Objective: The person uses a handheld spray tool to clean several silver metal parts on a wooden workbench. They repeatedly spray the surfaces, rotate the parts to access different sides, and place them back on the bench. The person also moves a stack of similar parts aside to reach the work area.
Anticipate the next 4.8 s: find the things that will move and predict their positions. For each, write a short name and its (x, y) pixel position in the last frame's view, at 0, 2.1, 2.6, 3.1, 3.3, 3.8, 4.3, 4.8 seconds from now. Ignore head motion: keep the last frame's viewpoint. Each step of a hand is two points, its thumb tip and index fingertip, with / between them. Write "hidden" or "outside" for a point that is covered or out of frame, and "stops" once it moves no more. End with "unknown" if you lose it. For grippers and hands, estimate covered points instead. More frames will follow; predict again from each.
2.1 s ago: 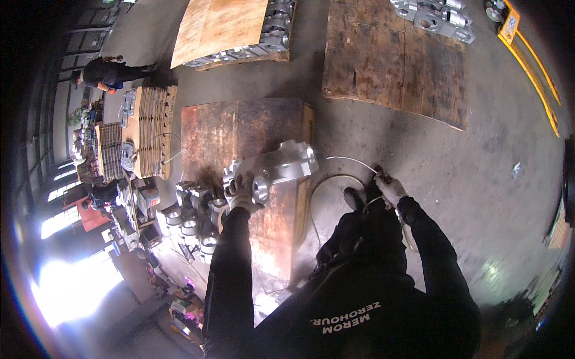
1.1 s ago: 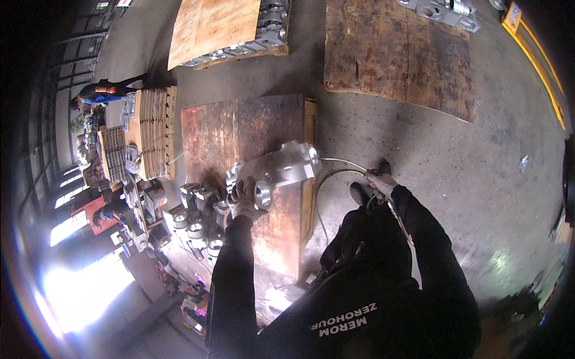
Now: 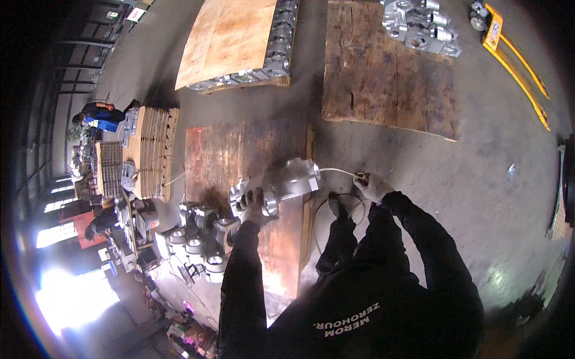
silver T-shaped metal casting: (277, 186) (264, 198) (269, 196) (264, 197) (273, 193) stops
air spray gun with long nozzle and hose: (359, 177) (342, 235) (342, 233) (342, 234) (346, 246) (346, 250) (348, 257) (360, 226)
left hand: (276, 219)/(260, 190) (246, 204)/(224, 201) (251, 203)/(231, 200) (246, 205)/(224, 201) (251, 200)/(226, 195) (249, 201)/(234, 193) (255, 198)/(238, 188) (254, 202)/(243, 189)
right hand: (357, 182)/(361, 181) (339, 240)/(346, 241) (336, 235)/(343, 246) (338, 240)/(342, 249) (340, 249)/(346, 249) (343, 251)/(346, 255) (346, 259)/(348, 261) (347, 232)/(352, 235)

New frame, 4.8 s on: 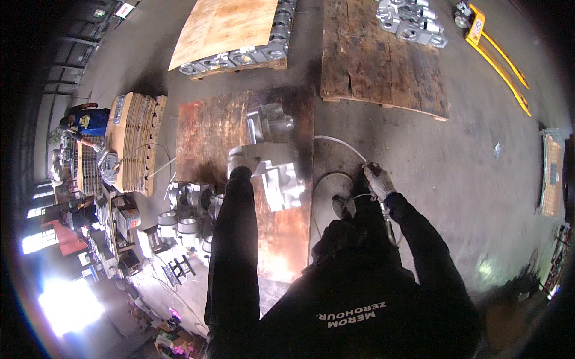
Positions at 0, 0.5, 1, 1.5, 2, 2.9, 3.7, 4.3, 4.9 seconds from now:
silver T-shaped metal casting: (273, 154) (265, 166) (263, 168) (263, 165) (262, 166) (262, 161) (263, 167) (283, 162) (279, 156)
air spray gun with long nozzle and hose: (369, 166) (355, 160) (338, 154) (345, 141) (330, 131) (333, 128) (342, 132) (380, 140) (349, 157)
left hand: (256, 160)/(241, 151) (246, 177)/(228, 167) (249, 180)/(226, 171) (251, 177)/(220, 175) (249, 179)/(217, 174) (249, 176)/(219, 175) (234, 193)/(249, 180) (238, 173)/(244, 170) (255, 166)/(244, 134)
right hand: (359, 173)/(362, 179) (348, 164)/(353, 175) (335, 151)/(342, 165) (341, 142)/(343, 147) (328, 135)/(331, 132) (333, 131)/(334, 131) (341, 138)/(346, 141) (378, 147)/(378, 156) (350, 156)/(352, 162)

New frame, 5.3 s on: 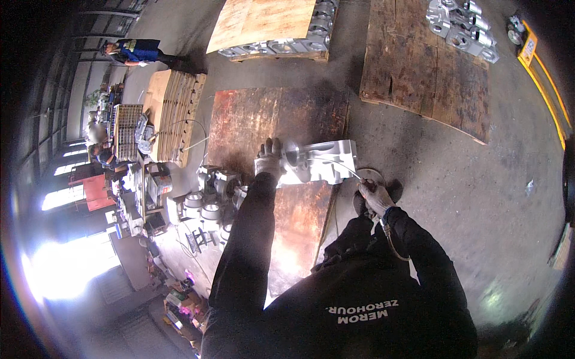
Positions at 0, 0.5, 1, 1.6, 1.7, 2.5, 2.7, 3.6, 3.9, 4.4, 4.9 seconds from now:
air spray gun with long nozzle and hose: (364, 182) (362, 187) (364, 189) (361, 197) (355, 196) (359, 182) (357, 183) (355, 161) stops
right hand: (360, 188)/(360, 189) (359, 188)/(362, 201) (360, 191)/(360, 197) (356, 200)/(358, 210) (351, 199)/(355, 210) (356, 190)/(356, 194) (352, 188)/(352, 194) (352, 162)/(354, 173) stops

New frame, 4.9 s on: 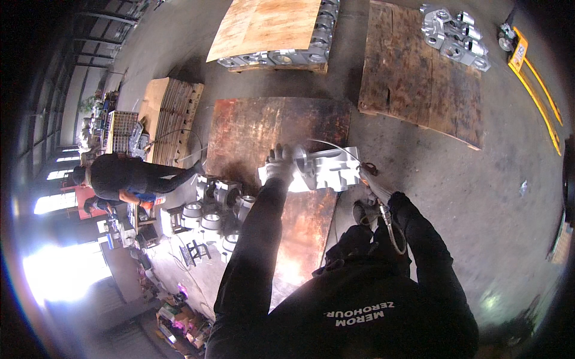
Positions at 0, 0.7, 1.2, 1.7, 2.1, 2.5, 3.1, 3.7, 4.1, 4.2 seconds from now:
air spray gun with long nozzle and hose: (365, 167) (360, 163) (367, 179) (360, 178) (370, 173) (373, 178) (395, 194) (423, 181) (409, 183) (412, 182)
left hand: (291, 176)/(285, 144) (292, 177)/(285, 144) (292, 177)/(285, 144) (291, 178)/(284, 146) (292, 175)/(286, 143) (297, 166)/(292, 137) (307, 170)/(285, 139) (308, 168)/(279, 146) (303, 172)/(275, 148) (301, 172)/(274, 148)
right hand: (360, 169)/(363, 182) (355, 164)/(362, 176) (363, 182)/(366, 193) (357, 180)/(362, 191) (363, 179)/(365, 182) (373, 188)/(378, 178) (396, 197)/(400, 188) (421, 187)/(420, 192) (408, 187)/(414, 198) (407, 184)/(413, 195)

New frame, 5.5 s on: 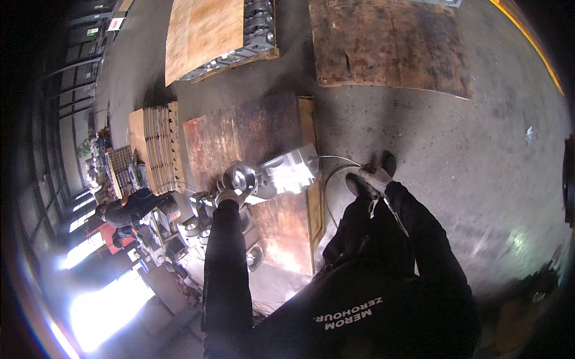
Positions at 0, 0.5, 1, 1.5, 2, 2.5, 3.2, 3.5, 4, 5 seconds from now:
silver T-shaped metal casting: (270, 176) (272, 175) (274, 173) (273, 174) (277, 163) (265, 169) (269, 162) (264, 180) (260, 187) (260, 187)
air spray gun with long nozzle and hose: (365, 168) (362, 176) (367, 170) (385, 204) (349, 175) (243, 150) (225, 152) (221, 160) (263, 217) (270, 223)
left hand: (251, 190)/(228, 188) (253, 190)/(230, 185) (252, 181)/(228, 170) (231, 159)/(229, 163) (238, 159)/(245, 167) (238, 171)/(235, 172) (309, 188)/(308, 184) (300, 206)/(296, 203) (319, 254)/(311, 250) (340, 278)/(339, 275)
right hand: (359, 170)/(366, 181) (360, 182)/(363, 178) (363, 176)/(365, 173) (381, 206)/(383, 209) (346, 186)/(350, 177) (247, 156)/(250, 142) (225, 156)/(225, 143) (221, 166)/(222, 152) (263, 217)/(262, 209) (269, 224)/(267, 217)

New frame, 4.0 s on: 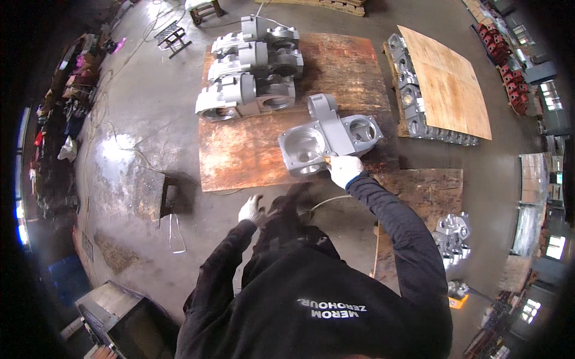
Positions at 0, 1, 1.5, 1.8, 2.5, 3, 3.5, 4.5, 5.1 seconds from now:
air spray gun with long nozzle and hose: (328, 160) (311, 159) (350, 180) (328, 245) (293, 241) (285, 219) (278, 220) (292, 223) (304, 218)
left hand: (263, 208)/(261, 196) (204, 221)/(203, 217) (207, 183)/(206, 175) (245, 114)/(246, 87) (243, 106)/(251, 71) (240, 101)/(252, 70) (240, 99)/(250, 72) (234, 99)/(247, 66) (239, 105)/(255, 81)
right hand: (332, 162)/(337, 159) (313, 161)/(319, 157) (337, 184)/(346, 187) (324, 246)/(328, 244) (292, 241)/(283, 241) (279, 215)/(270, 219) (277, 219)/(266, 224) (289, 219)/(278, 227) (300, 217)/(300, 222)

